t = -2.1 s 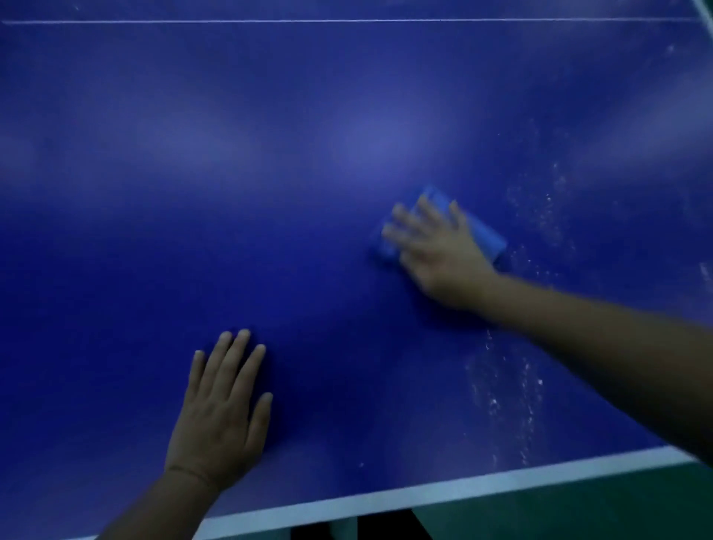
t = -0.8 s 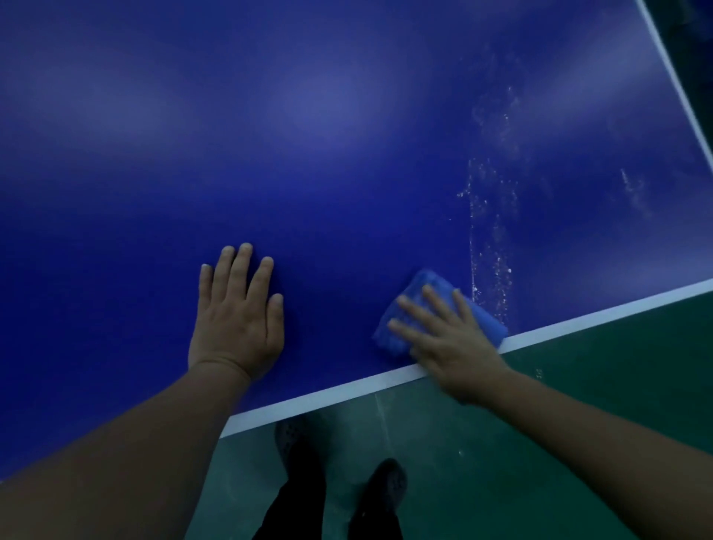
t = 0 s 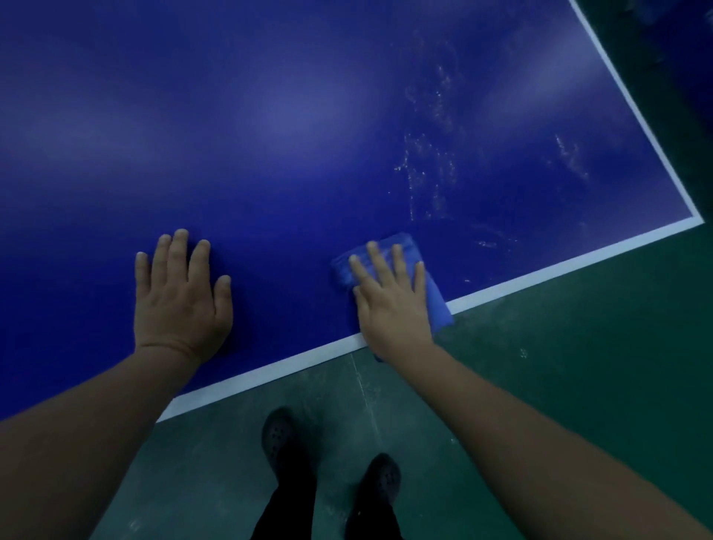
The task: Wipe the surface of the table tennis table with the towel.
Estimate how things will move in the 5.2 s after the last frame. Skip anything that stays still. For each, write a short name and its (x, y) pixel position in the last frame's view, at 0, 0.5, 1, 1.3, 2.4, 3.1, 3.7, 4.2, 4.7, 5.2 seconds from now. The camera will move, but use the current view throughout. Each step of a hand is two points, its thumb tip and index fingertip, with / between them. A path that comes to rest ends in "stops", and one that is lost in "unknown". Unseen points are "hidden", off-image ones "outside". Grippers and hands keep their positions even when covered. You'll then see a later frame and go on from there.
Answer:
blue folded towel: (392, 289) (468, 277) (397, 259) (419, 192) (567, 283) (486, 243) (363, 286) (354, 299) (367, 274) (364, 256)
left hand: (222, 279)/(198, 247) (347, 311)/(325, 275) (339, 306)/(319, 269) (339, 306)/(320, 270) (342, 305)/(322, 273) (320, 311)/(304, 275) (266, 333)/(246, 300) (261, 333)/(243, 302) (267, 337)/(248, 309) (278, 321)/(251, 302)
right hand: (362, 290)/(360, 258) (437, 270)/(434, 242) (362, 254)/(360, 224) (391, 176)/(400, 149) (550, 277)/(562, 244) (456, 223)/(473, 204) (334, 316)/(318, 280) (323, 325)/(308, 290) (335, 294)/(324, 261) (333, 283)/(316, 253)

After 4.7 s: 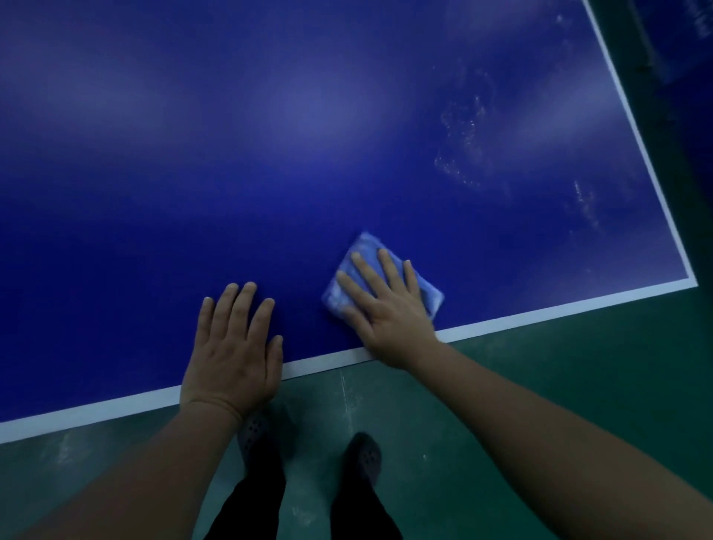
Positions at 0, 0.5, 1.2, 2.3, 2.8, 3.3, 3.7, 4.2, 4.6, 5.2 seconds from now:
blue folded towel: (381, 291) (380, 272) (465, 90) (483, 145) (452, 127) (399, 86) (493, 47) (435, 39) (497, 19) (505, 0)
left hand: (277, 339)/(259, 307) (290, 325)/(264, 301) (401, 294)/(376, 269) (403, 253)/(368, 237) (381, 118)/(353, 93) (378, 112)/(345, 93) (379, 118)/(353, 105) (377, 124)/(351, 108) (376, 128)/(350, 109) (382, 109)/(349, 111)
right hand: (347, 305)/(341, 271) (347, 294)/(333, 262) (439, 80)/(436, 60) (454, 141)/(452, 117) (424, 139)/(411, 117) (371, 92)/(359, 72) (472, 26)/(482, 16) (406, 30)/(406, 10) outside outside

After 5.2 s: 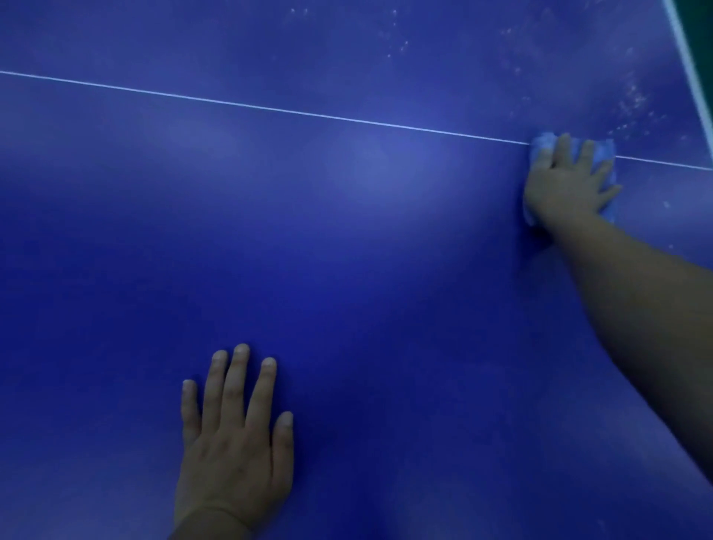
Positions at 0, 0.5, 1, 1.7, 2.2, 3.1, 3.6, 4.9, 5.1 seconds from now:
blue folded towel: (572, 180) (578, 178) (556, 216) (546, 449) outside outside outside outside outside
left hand: (285, 404)/(260, 364) (285, 413)/(261, 363) (284, 412)/(262, 361) (293, 413)/(266, 358) outside outside outside outside outside
right hand: (547, 151)/(567, 140) (543, 158)/(553, 135) (515, 203)/(517, 172) (493, 453)/(484, 398) (471, 539)/(480, 480) outside outside outside outside/(588, 537)

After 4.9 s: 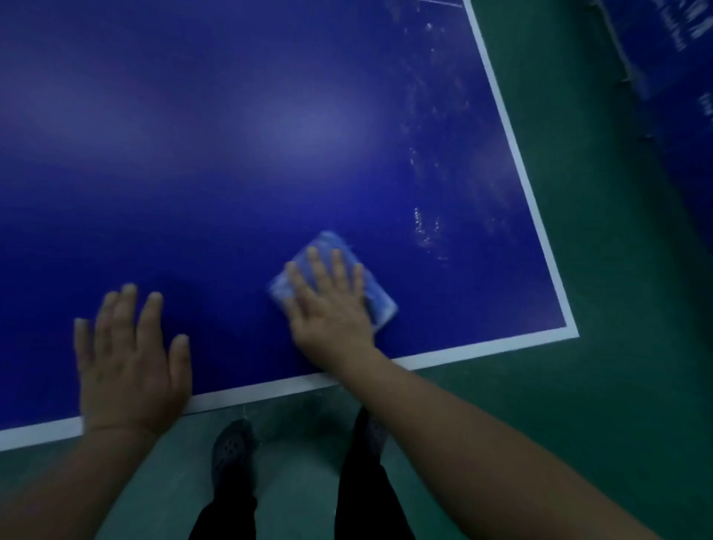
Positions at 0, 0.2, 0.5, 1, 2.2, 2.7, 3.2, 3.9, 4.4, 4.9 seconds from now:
blue folded towel: (332, 294) (402, 241) (510, 254) (527, 264) (549, 325) (338, 315) (296, 266) (485, 295) (381, 202) (496, 232)
left hand: (177, 335)/(146, 300) (317, 336)/(286, 306) (362, 332)/(331, 305) (364, 334)/(334, 309) (363, 333)/(335, 307) (277, 389)/(230, 353) (258, 374)/(203, 343) (404, 339)/(367, 307) (458, 294)/(414, 288) (460, 293)/(421, 286)
right hand: (294, 297)/(299, 262) (371, 233)/(372, 205) (486, 232)/(499, 211) (499, 251)/(503, 226) (522, 315)/(527, 287) (300, 332)/(291, 295) (254, 278)/(251, 243) (455, 305)/(445, 274) (363, 216)/(341, 196) (487, 261)/(459, 246)

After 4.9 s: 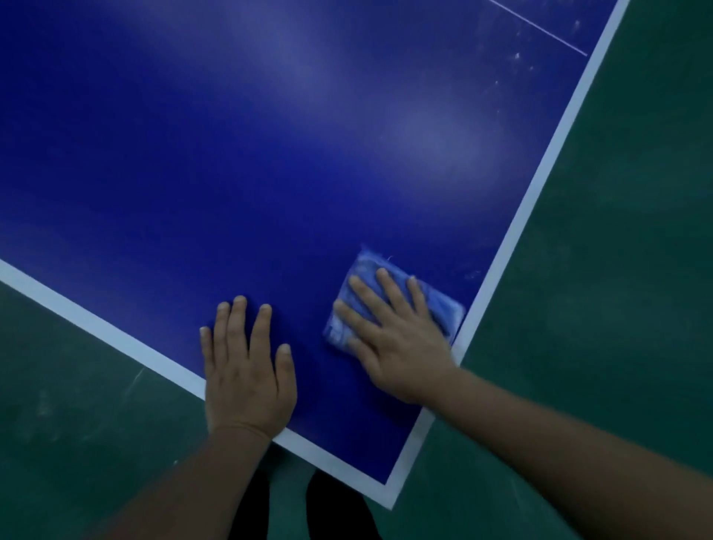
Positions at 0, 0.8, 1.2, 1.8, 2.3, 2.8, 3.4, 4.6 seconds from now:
blue folded towel: (393, 315) (498, 232) (408, 413) (456, 276) (288, 175) (470, 165) (423, 148) (509, 127)
left hand: (280, 343)/(258, 307) (281, 342)/(258, 303) (280, 343)/(257, 303) (282, 344)/(258, 304) (284, 336)/(254, 312) (371, 247)/(338, 227) (371, 247)/(337, 230) (377, 245)/(340, 230)
right hand: (352, 338)/(340, 300) (469, 217)/(484, 190) (376, 436)/(367, 390) (418, 265)/(428, 232) (246, 188)/(239, 159) (434, 158)/(432, 129) (390, 156)/(379, 129) (476, 132)/(462, 109)

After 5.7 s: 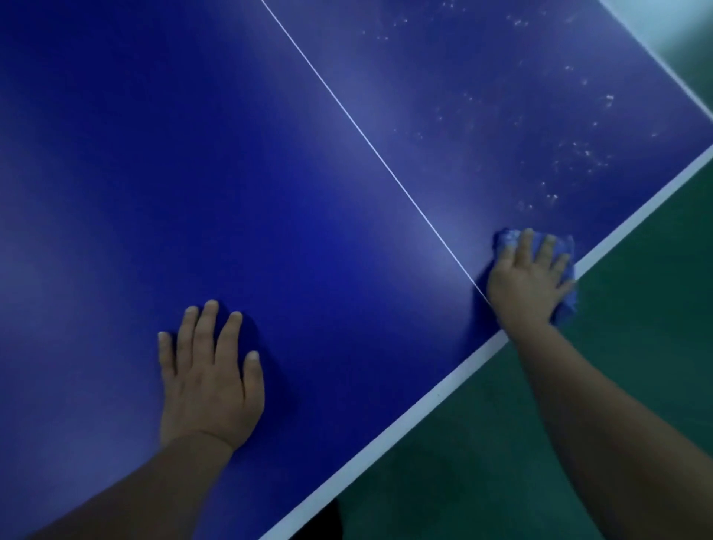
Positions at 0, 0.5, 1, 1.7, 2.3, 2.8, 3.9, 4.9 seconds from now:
blue folded towel: (535, 275) (529, 262) (511, 275) (474, 300) (475, 255) (495, 219) (500, 164) (522, 133)
left hand: (249, 352)/(229, 318) (249, 352)/(227, 317) (248, 352)/(225, 318) (396, 381)/(349, 364) (456, 318)/(414, 305) (451, 319)/(412, 305) stops
right hand: (510, 248)/(531, 234) (502, 229)/(518, 212) (483, 249)/(495, 224) (446, 323)/(424, 294) (454, 280)/(427, 255) (476, 239)/(449, 219) (470, 162)/(466, 137) (495, 130)/(488, 109)

